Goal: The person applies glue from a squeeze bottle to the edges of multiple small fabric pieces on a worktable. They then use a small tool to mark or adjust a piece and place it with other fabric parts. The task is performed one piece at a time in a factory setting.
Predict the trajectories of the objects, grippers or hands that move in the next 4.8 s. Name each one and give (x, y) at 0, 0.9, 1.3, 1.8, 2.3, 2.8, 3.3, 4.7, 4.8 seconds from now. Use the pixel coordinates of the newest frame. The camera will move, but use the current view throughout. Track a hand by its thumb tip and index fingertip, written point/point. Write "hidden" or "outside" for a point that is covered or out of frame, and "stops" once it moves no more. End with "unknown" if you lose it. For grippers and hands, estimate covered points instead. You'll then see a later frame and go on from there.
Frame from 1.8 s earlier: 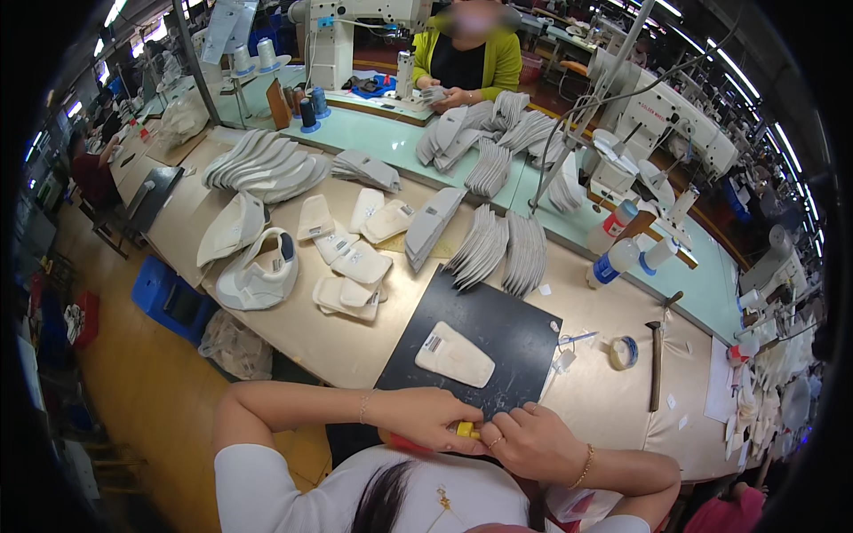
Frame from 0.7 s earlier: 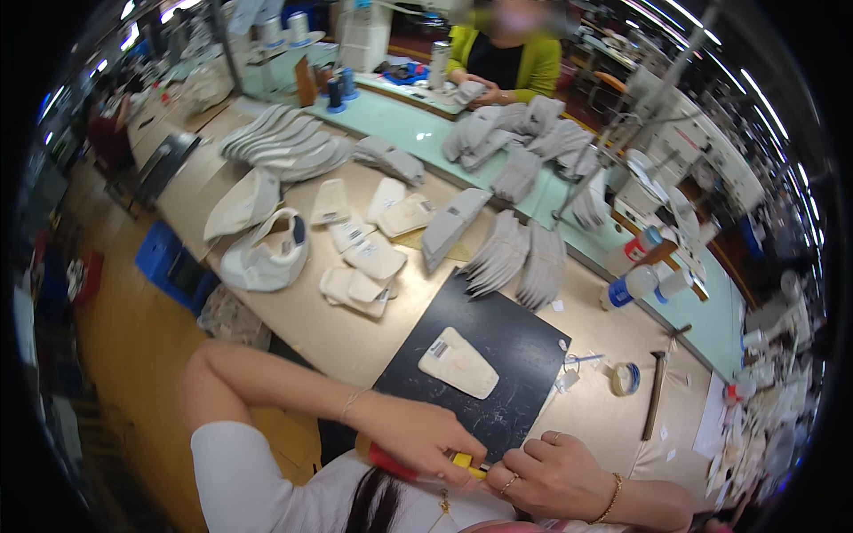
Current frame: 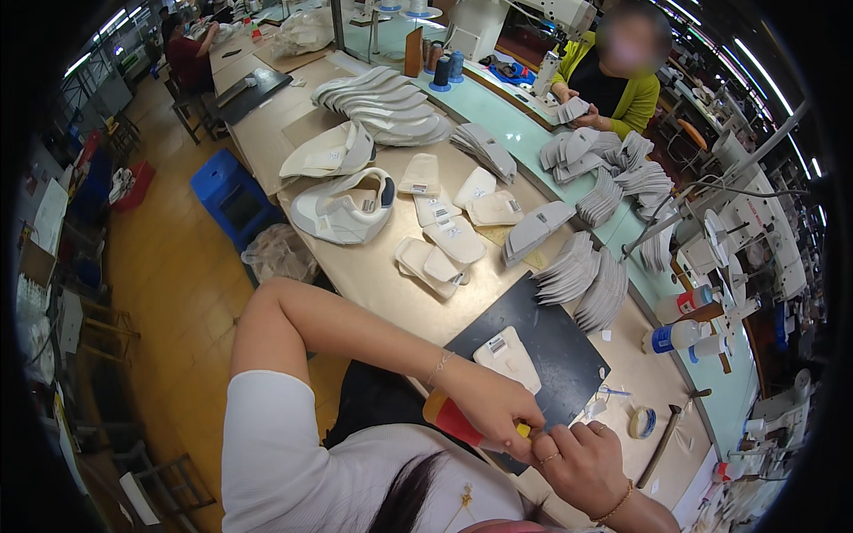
glue squeeze bottle with red label and yellow nozzle: (465, 421) (459, 429) (454, 426) (401, 417) (362, 413) (397, 450) (400, 460) (407, 474) (406, 473)
left hand: (525, 460)/(512, 446) (520, 469)/(504, 451) (516, 465)/(502, 448) (457, 460)/(455, 436) (411, 454)/(416, 437) (433, 477)/(433, 458) (431, 493)/(434, 467) (443, 492)/(444, 479) (443, 495)/(443, 481)
right hand: (533, 456)/(546, 446) (529, 461)/(544, 455) (527, 457)/(542, 452) (478, 441)/(483, 436) (435, 441)/(442, 443) (476, 481)/(465, 466) (487, 485)/(503, 486) (482, 487)/(504, 490) (483, 490)/(505, 494)

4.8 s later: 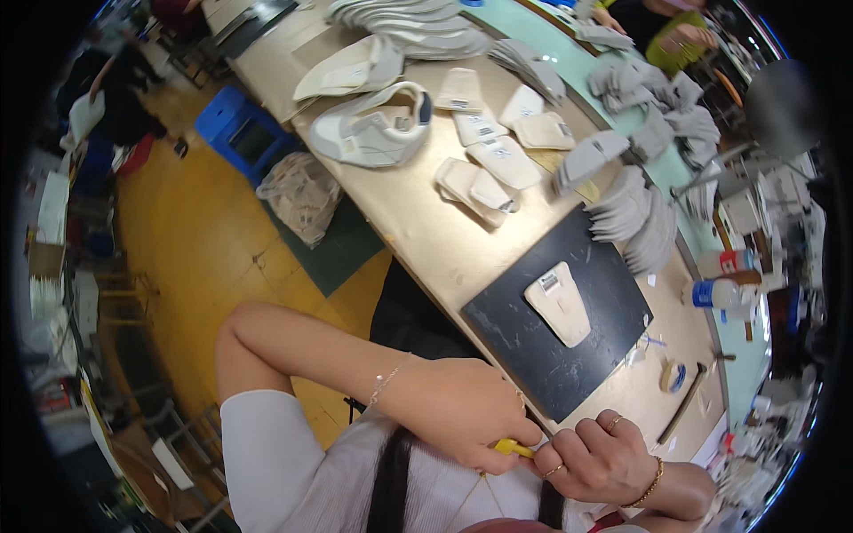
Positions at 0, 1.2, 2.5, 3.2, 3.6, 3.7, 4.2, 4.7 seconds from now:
glue squeeze bottle with red label and yellow nozzle: (464, 434) (479, 416) (508, 391) (509, 404) (509, 359) (503, 361) (476, 329) (537, 348)
thin metal pin tool: (537, 421) hidden hidden hidden hidden hidden (619, 475) (643, 499)
left hand: (506, 462)/(503, 443) (549, 453)/(533, 430) (567, 437)/(555, 418) (572, 460)/(555, 438) (587, 395)/(558, 382) (577, 391)/(549, 379) (516, 330)/(507, 328) (548, 285)/(560, 307)
right hand: (543, 452)/(568, 460) (579, 450)/(584, 443) (605, 429)/(617, 429) (606, 456)/(613, 448) (641, 419)/(651, 419) (630, 415)/(638, 407) (595, 473)/(598, 453) (550, 371)/(579, 344)

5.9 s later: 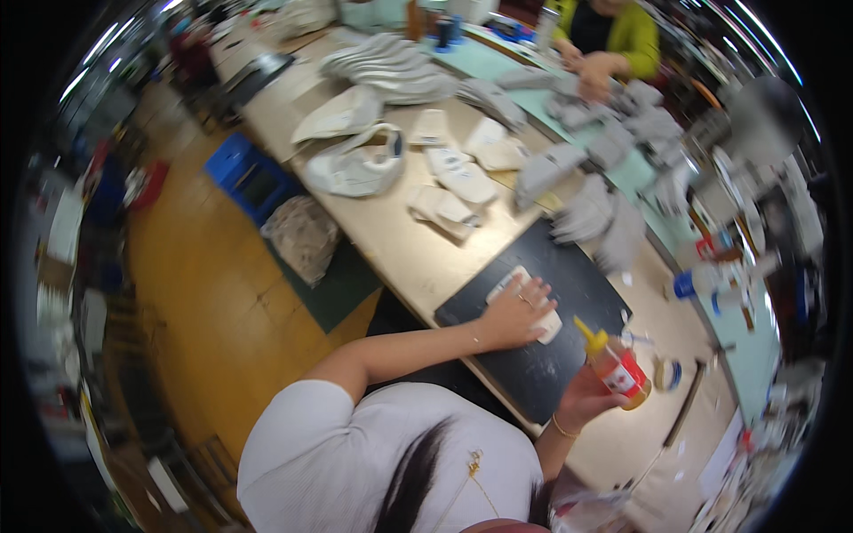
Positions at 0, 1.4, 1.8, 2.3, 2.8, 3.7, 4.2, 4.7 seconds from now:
glue squeeze bottle with red label and yellow nozzle: (616, 369) (589, 335) (624, 337) (670, 272) (677, 268) (690, 263) (693, 263) (682, 259)
cream fabric shoe tongue with label: (526, 305) (548, 207) (529, 286) (524, 322) (540, 327) (546, 313) (551, 316) (553, 318)
left hand: (543, 334)/(553, 302) (550, 211)/(549, 206) (535, 277)/(534, 270) (545, 316)/(550, 306) (570, 317)/(571, 310) (574, 303)/(573, 300) (580, 305)/(579, 303) (585, 306)/(583, 307)
right hand: (623, 403)/(630, 356) (615, 344)/(589, 317) (653, 355)/(630, 318) (693, 288)/(673, 239) (705, 274)/(678, 234) (718, 273)/(689, 235) (722, 280)/(691, 232) (717, 261)/(689, 227)

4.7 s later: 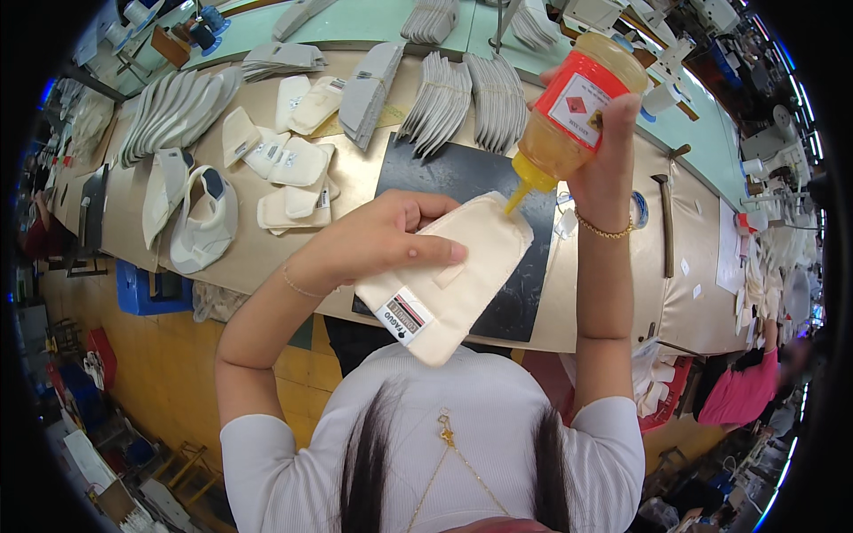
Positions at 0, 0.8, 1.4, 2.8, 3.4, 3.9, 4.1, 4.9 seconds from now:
glue squeeze bottle with red label and yellow nozzle: (576, 112) (565, 108) (570, 114) (599, 144) (600, 151) (606, 148) (617, 161) (616, 148)
left hand: (471, 255)/(477, 239) (469, 262)/(479, 241) (469, 263)/(477, 239) (455, 241)/(467, 221) (460, 258)/(473, 228) (462, 258)/(475, 223) (457, 249)/(470, 214) (453, 247)/(465, 208)
right hand: (634, 99)/(564, 61) (612, 74)/(552, 55) (608, 86)/(552, 60) (636, 168)/(600, 78) (611, 191)/(590, 71) (617, 188)/(600, 70) (636, 197)/(614, 84) (656, 180)/(627, 86)

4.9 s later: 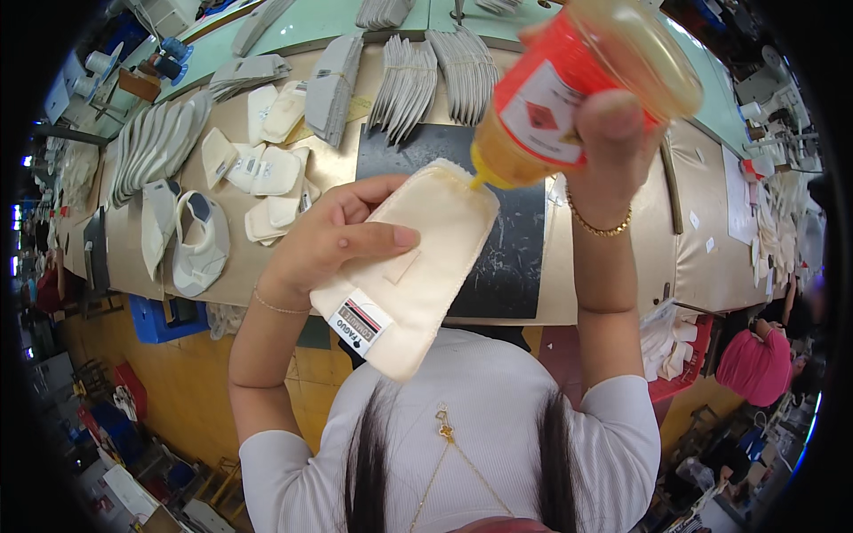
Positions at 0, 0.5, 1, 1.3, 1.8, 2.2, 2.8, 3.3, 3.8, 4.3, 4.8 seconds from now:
glue squeeze bottle with red label and yellow nozzle: (573, 96) (615, 143) (627, 150) (616, 151) (702, 243) (700, 248) (628, 171) (629, 167) (585, 110) (582, 119) (597, 124)
cream fabric shoe tongue with label: (407, 266) (402, 264) (430, 267) (447, 259) (576, 201) (574, 190) stops
cream fabric shoe tongue with label: (283, 211) (283, 211) (283, 211) (283, 211) (283, 211) (283, 211) (283, 211) (256, 153) (429, 254) (438, 264) (440, 268)
left hand: (415, 237)/(430, 192) (403, 228)/(419, 180) (427, 239)/(443, 191) (439, 230)/(450, 189) (556, 192)/(552, 185) (566, 165)/(553, 144) (255, 203)/(248, 181) (252, 172)/(251, 152) (440, 244)/(441, 203) (456, 254)/(462, 210) (457, 261)/(465, 212)
right hand: (624, 124)/(577, 24) (684, 186)/(620, 48) (691, 222)/(608, 51) (675, 214)/(605, 73) (743, 265)/(717, 211) (737, 268)/(714, 217) (679, 172)/(632, 134) (683, 166)/(628, 120) (645, 164)/(587, 20) (580, 179)/(576, 33) (614, 178)/(587, 34)

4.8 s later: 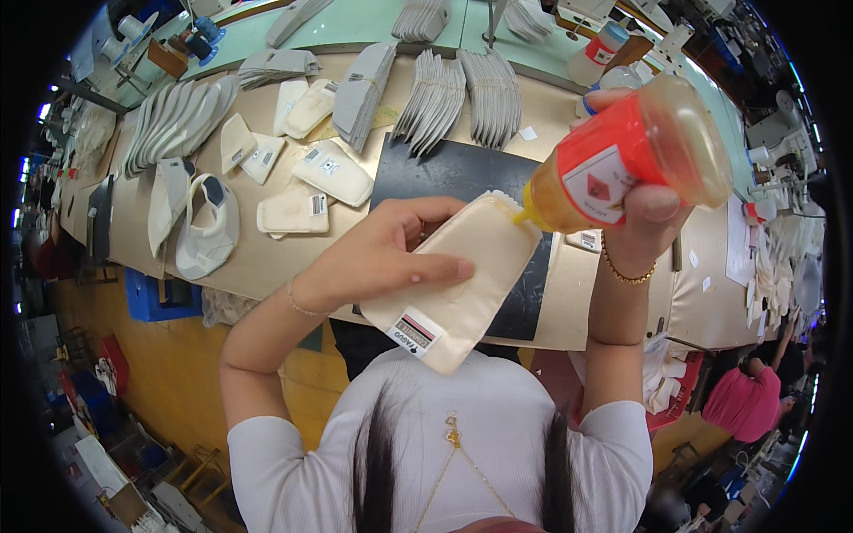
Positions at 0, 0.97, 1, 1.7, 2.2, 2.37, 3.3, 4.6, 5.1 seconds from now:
glue squeeze bottle with red label and yellow nozzle: (620, 160) (647, 185) (646, 178) (607, 129) (629, 167) (639, 183) (644, 171) (716, 280) (665, 216)
cream fabric shoe tongue with label: (453, 280) (450, 282) (452, 283) (452, 286) (449, 277) (451, 275) (463, 285) (593, 222) (593, 222)
left hand: (475, 273)/(484, 229) (474, 263)/(480, 225) (474, 263)/(481, 226) (477, 267)/(489, 221) (469, 258)/(477, 207) (470, 258)/(478, 205) (489, 269)/(494, 216) (479, 187)/(478, 159) (338, 201)/(352, 166)
right hand: (633, 209)/(618, 77) (688, 236)/(640, 91) (684, 231)/(639, 91) (595, 204)/(595, 33) (586, 244)/(628, 95) (628, 249)/(647, 108) (674, 246)/(628, 77) (748, 310)/(736, 249) (718, 234)/(676, 170)

